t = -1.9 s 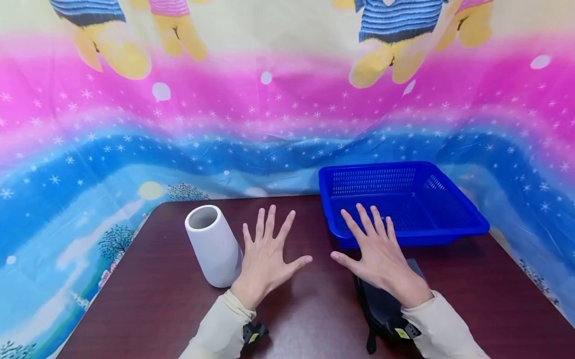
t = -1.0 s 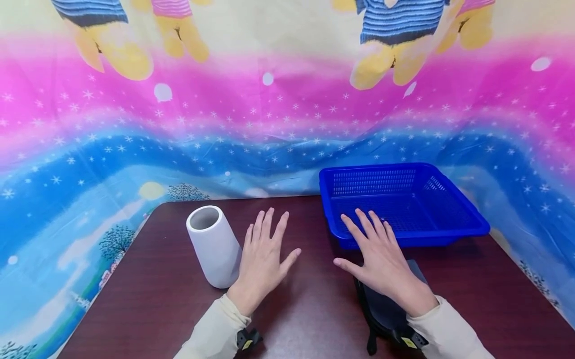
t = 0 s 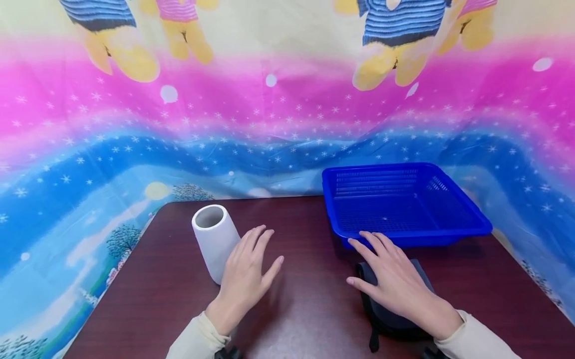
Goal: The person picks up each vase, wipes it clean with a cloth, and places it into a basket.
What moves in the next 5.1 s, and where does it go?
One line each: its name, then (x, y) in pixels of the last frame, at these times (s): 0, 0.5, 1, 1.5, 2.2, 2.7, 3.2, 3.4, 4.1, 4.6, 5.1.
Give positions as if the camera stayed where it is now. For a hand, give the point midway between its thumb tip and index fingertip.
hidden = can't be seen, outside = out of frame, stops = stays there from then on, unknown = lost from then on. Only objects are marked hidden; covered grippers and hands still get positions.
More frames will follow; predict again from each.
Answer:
dark gray cloth with black trim: (392, 307) (392, 307) (392, 307) (392, 307) (392, 307) (392, 307) (392, 307) (392, 307) (397, 289) (394, 282) (393, 281)
left hand: (280, 245) (262, 251) (244, 257) (215, 252) (197, 239) (205, 234) (210, 233) (211, 233) (216, 236) stops
right hand: (351, 260) (357, 269) (367, 272) (374, 272) (382, 276) (385, 280) (393, 289) (398, 294) (394, 291) (391, 287) (389, 285)

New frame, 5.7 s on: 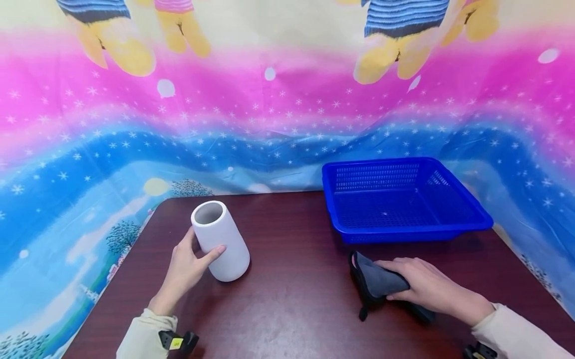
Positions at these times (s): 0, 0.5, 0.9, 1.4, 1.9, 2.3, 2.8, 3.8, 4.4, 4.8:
dark gray cloth with black trim: (387, 282) (372, 278) (358, 273) (343, 268) (328, 265) (318, 263) (305, 259) (282, 246) (271, 237) (260, 232)
right hand: (382, 282) (366, 277) (353, 274) (339, 271) (325, 268) (316, 266) (303, 263) (284, 249) (275, 240) (264, 237)

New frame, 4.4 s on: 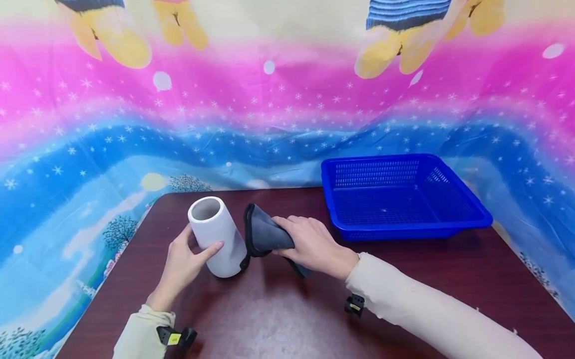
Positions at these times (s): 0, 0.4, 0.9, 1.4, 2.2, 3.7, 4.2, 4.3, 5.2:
dark gray cloth with black trim: (270, 234) (258, 229) (250, 225) (246, 225) (243, 227) (244, 232) (246, 237) (246, 237) (248, 242)
right hand: (273, 238) (262, 234) (255, 228) (249, 230) (247, 231) (248, 235) (250, 239) (250, 239) (254, 245)

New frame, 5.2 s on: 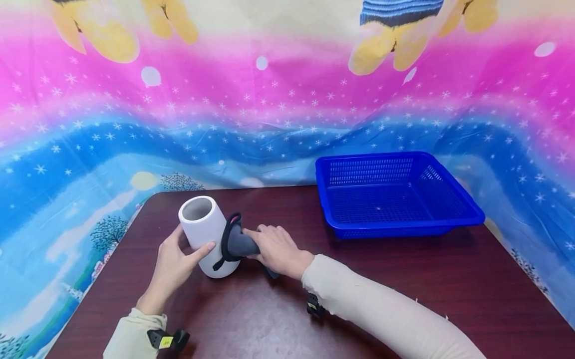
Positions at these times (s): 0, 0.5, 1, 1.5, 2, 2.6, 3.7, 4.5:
dark gray cloth with black trim: (241, 242) (243, 247) (244, 250) (246, 253) (249, 259) (251, 261) (260, 260) (262, 250)
right hand: (247, 245) (249, 249) (251, 253) (254, 258) (260, 265) (262, 266) (268, 262) (265, 253)

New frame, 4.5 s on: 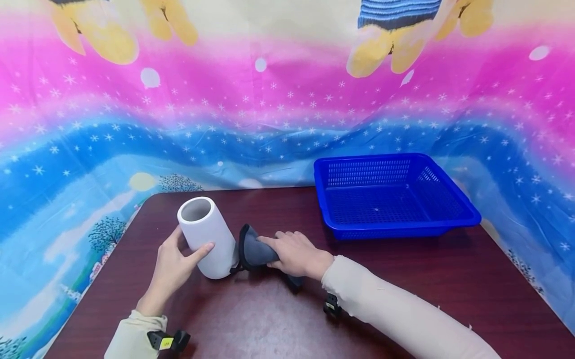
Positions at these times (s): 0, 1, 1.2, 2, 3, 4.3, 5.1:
dark gray cloth with black trim: (261, 250) (254, 242) (252, 240) (244, 231) (237, 223) (234, 226) (235, 230)
right hand: (264, 253) (258, 246) (256, 243) (249, 232) (241, 225) (240, 228) (240, 232)

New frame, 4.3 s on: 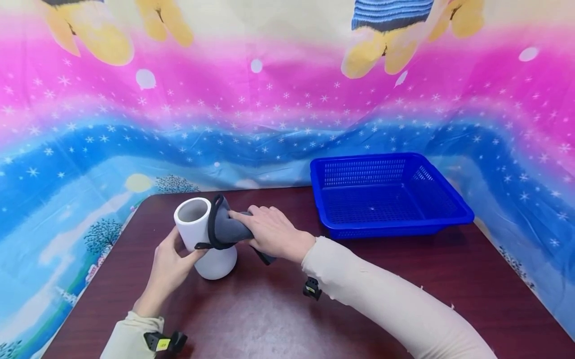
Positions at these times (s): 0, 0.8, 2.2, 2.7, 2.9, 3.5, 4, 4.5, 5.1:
dark gray cloth with black trim: (231, 226) (232, 230) (235, 238) (236, 239) (236, 240) (239, 246) (240, 249) (246, 259) (248, 260)
right hand: (237, 228) (237, 232) (239, 240) (240, 241) (240, 242) (244, 249) (245, 251) (253, 261) (255, 263)

